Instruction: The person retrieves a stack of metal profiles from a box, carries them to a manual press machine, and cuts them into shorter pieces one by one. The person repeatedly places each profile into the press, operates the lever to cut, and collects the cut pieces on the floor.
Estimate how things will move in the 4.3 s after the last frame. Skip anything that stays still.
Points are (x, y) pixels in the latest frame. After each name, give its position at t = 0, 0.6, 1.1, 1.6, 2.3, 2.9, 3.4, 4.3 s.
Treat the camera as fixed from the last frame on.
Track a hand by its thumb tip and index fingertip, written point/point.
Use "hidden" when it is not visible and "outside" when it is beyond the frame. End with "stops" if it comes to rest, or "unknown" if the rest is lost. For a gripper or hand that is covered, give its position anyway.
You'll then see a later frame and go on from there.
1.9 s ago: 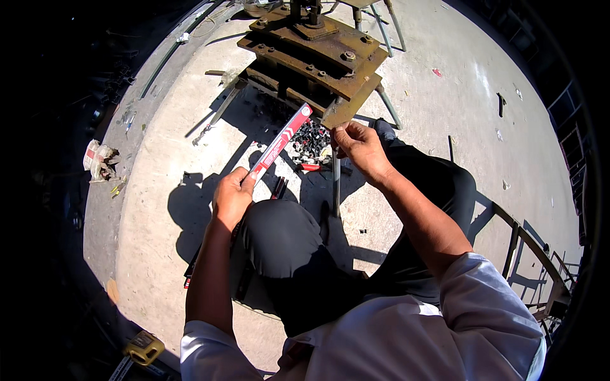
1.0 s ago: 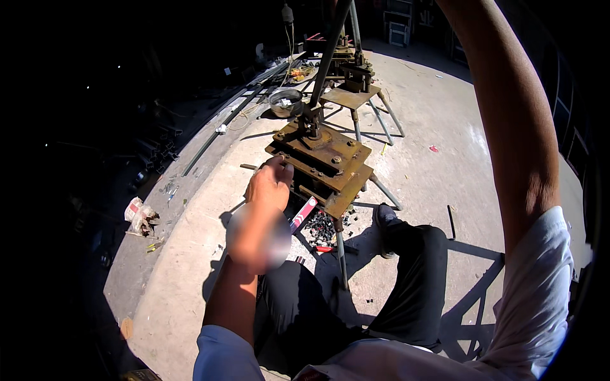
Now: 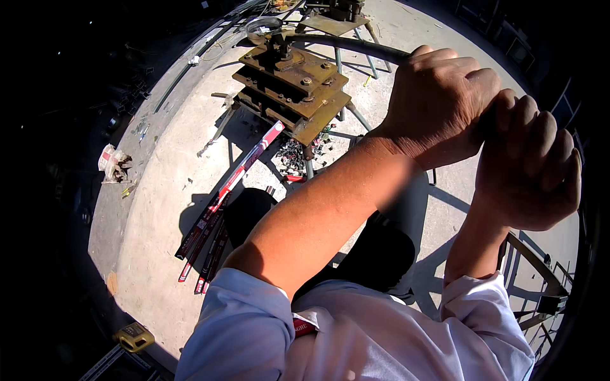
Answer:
red-and-white labeled metal profile: (230, 184) (230, 184) (230, 184) (239, 175) (232, 179) (198, 181) (183, 107) (228, 191)
long metal press lever: (370, 49) (341, 105) (399, 85) hidden hidden hidden hidden hidden
left hand: (493, 110)/(480, 104) (406, 201)/(402, 198) (316, 175)/(314, 158) (230, 167)/(224, 165) (230, 186)/(226, 192) (184, 187)/(178, 183) (207, 159)/(199, 151) (224, 209)/(222, 188)
right hand: (575, 170)/(552, 181) (406, 229)/(406, 245) (548, 170)/(512, 187) unknown

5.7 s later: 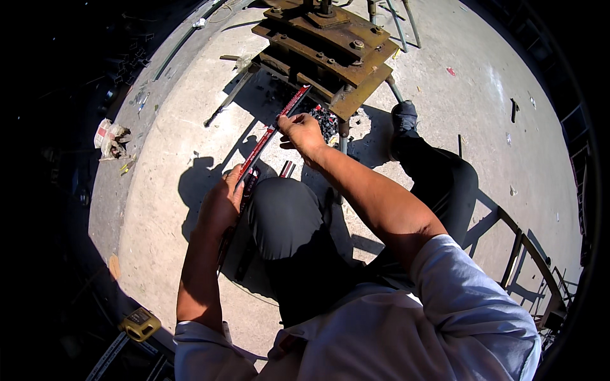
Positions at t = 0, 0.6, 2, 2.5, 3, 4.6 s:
red-and-white labeled metal profile: (245, 170) (241, 163) (255, 138) (270, 166) stops
left hand: (239, 184)/(239, 164) (234, 179)/(232, 161) (262, 133)/(242, 112) unknown

